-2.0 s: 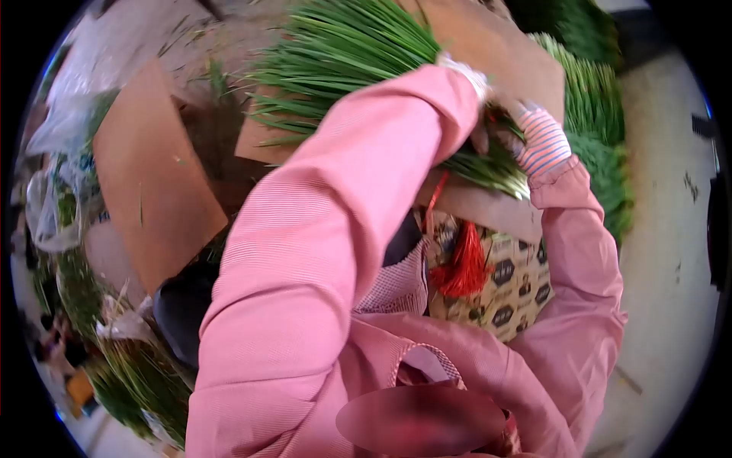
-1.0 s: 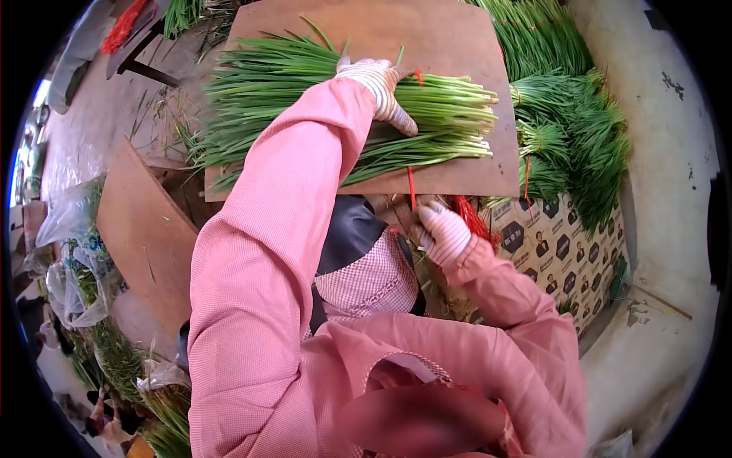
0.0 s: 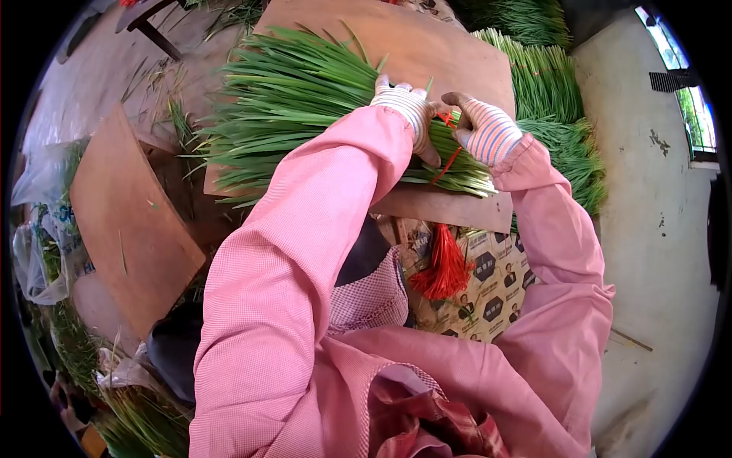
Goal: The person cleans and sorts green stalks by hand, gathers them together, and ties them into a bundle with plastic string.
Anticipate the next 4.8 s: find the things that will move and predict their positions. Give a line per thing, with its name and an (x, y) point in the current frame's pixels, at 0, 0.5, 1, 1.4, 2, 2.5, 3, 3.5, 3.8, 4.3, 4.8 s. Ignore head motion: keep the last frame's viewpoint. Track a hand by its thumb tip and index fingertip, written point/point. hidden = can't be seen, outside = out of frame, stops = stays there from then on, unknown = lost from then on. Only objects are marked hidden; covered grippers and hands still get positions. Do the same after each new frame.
bundle of green stalks: (343, 117) (343, 116) (347, 118) (348, 113) (363, 128) (334, 124) (333, 123) (341, 139) (341, 137) (345, 134) (330, 130)
red plastic string: (453, 151) (450, 144) (451, 144) (452, 144) (450, 178) (439, 186) (428, 195) (444, 154) (443, 149) stops
left hand: (432, 162)/(438, 105) (432, 164)/(435, 107) (434, 164)/(440, 104) (427, 158)/(447, 105) (421, 171)/(444, 110) (426, 168)/(446, 119) (425, 158)/(444, 120) (310, 202)/(306, 188) (281, 161)/(269, 146) (310, 173)/(300, 167) (207, 161)/(200, 152)
right hand: (460, 129)/(447, 100) (451, 127)/(442, 108) (454, 123)/(449, 119) (481, 117)/(474, 119) (445, 216)/(442, 216) (484, 181)/(480, 182) (444, 224)/(442, 212) (425, 182)/(429, 202) (425, 180)/(430, 197) (423, 178)/(428, 192) (420, 179)/(424, 194)

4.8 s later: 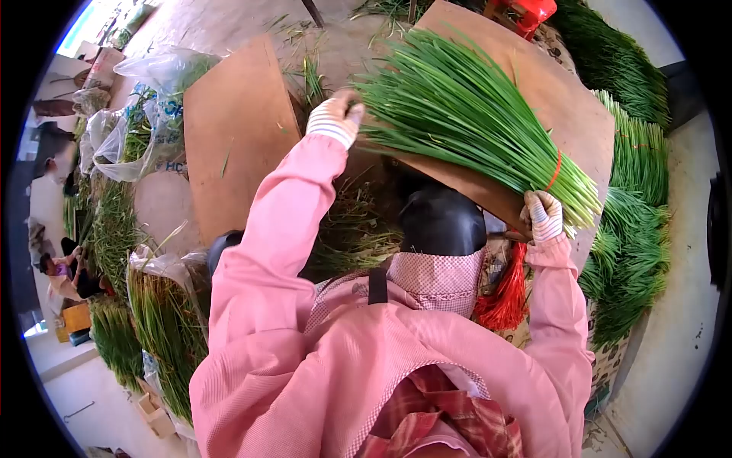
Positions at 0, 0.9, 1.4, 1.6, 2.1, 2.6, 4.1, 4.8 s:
bundle of green stalks: (475, 124) (492, 131) (490, 130) (487, 126) (484, 122) (485, 118) (651, 165) (489, 131)
red plastic string: (556, 171) (559, 172) (559, 171) (559, 170) (557, 167) (558, 189) hidden hidden
left hand: (361, 107)/(356, 99) (419, 142)/(423, 124) (416, 121)/(407, 115) (362, 124)/(351, 127) (424, 112)/(420, 104) (315, 125)/(307, 104) (657, 202)/(668, 141) (404, 86)/(439, 82)
right hand: (529, 191)/(528, 205) (528, 194)/(527, 207) (528, 194)/(526, 205) (529, 195)/(527, 208) (530, 193)/(528, 207) (564, 170)/(568, 192) (616, 200)/(632, 140) (524, 171)/(533, 135)

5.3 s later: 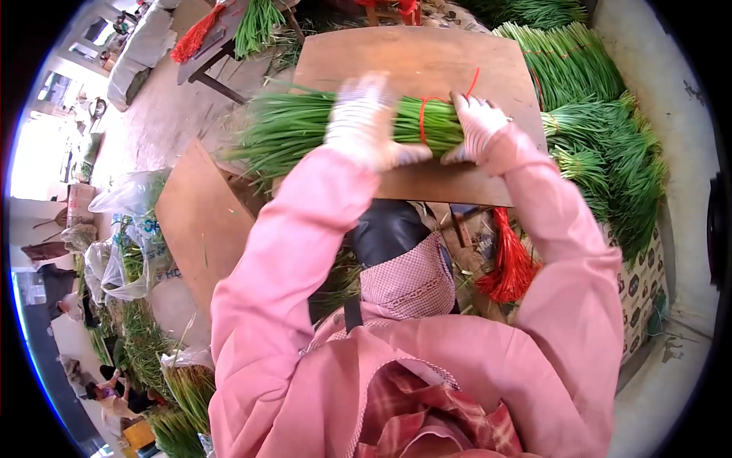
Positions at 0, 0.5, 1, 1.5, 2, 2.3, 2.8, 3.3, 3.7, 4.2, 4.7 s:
bundle of green stalks: (360, 132) (363, 139) (364, 162) (349, 169) (350, 169) (333, 186) (202, 268) (257, 339) (254, 341) (270, 333) (272, 332)
red plastic string: (423, 121) (423, 121) (429, 153) (412, 170) (426, 208) (400, 240) (223, 349) (274, 419) (264, 416) (268, 415) (270, 415)
left hand: (418, 157)/(394, 77) (423, 159)/(402, 101) (424, 194)/(421, 127) (430, 169)/(429, 116) (422, 171)/(434, 132) (389, 229)/(424, 233) (206, 290)/(138, 224) (256, 370)/(246, 346) (255, 377)/(248, 343) (270, 375)/(260, 346) (268, 364)/(257, 333)
right hand: (455, 160)/(458, 97) (462, 144)/(436, 87) (474, 171)/(477, 161) (444, 123)/(461, 147) (452, 265)/(445, 261) (518, 172)/(444, 184) (214, 337)/(192, 303) (312, 284)/(306, 272) (258, 299)/(243, 284) (230, 250)/(220, 233) (256, 191)/(262, 188)

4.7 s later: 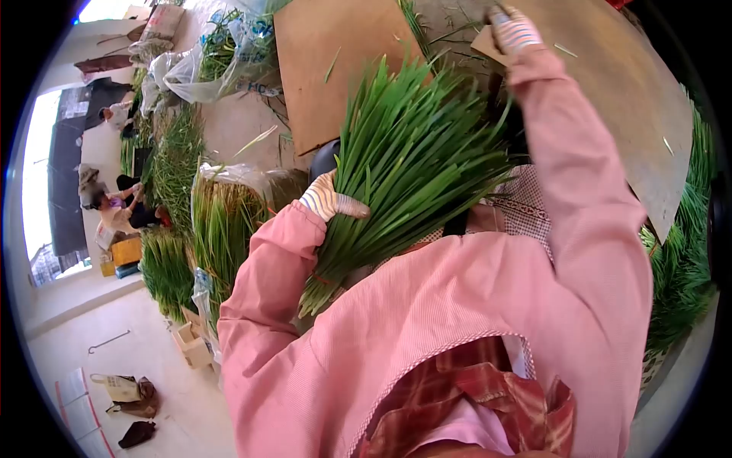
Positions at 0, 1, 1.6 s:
bundle of green stalks: (395, 177) (396, 184) (388, 198)
left hand: (366, 213)/(370, 171) (384, 201)/(361, 165) (387, 199)/(368, 167)
right hand: (469, 29)/(474, 32) (459, 91)/(455, 94) (398, 87)/(396, 80)

